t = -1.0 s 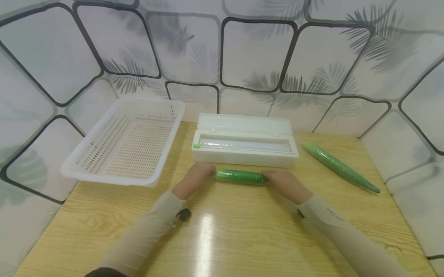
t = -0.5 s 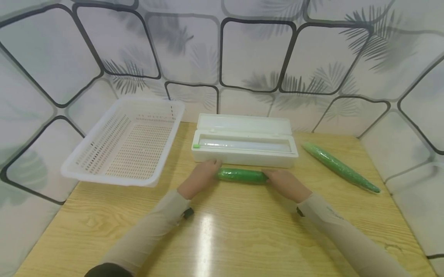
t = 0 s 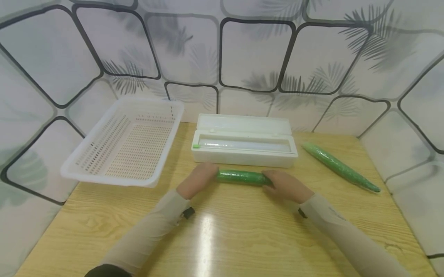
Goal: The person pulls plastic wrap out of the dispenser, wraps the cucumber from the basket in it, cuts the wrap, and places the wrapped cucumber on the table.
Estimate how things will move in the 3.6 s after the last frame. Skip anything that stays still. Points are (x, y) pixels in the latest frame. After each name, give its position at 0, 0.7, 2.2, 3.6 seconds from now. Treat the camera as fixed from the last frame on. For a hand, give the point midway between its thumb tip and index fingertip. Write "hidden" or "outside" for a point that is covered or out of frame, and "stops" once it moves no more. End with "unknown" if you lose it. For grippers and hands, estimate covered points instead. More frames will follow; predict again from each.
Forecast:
left hand: (214, 176) (217, 176) (218, 171) (219, 168)
right hand: (263, 179) (264, 178) (282, 174) (280, 176)

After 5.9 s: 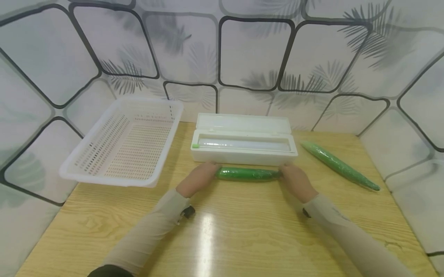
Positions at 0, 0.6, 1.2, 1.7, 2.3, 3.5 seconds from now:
right hand: (280, 174) (271, 177) (271, 176) (270, 176) (268, 177) (268, 172)

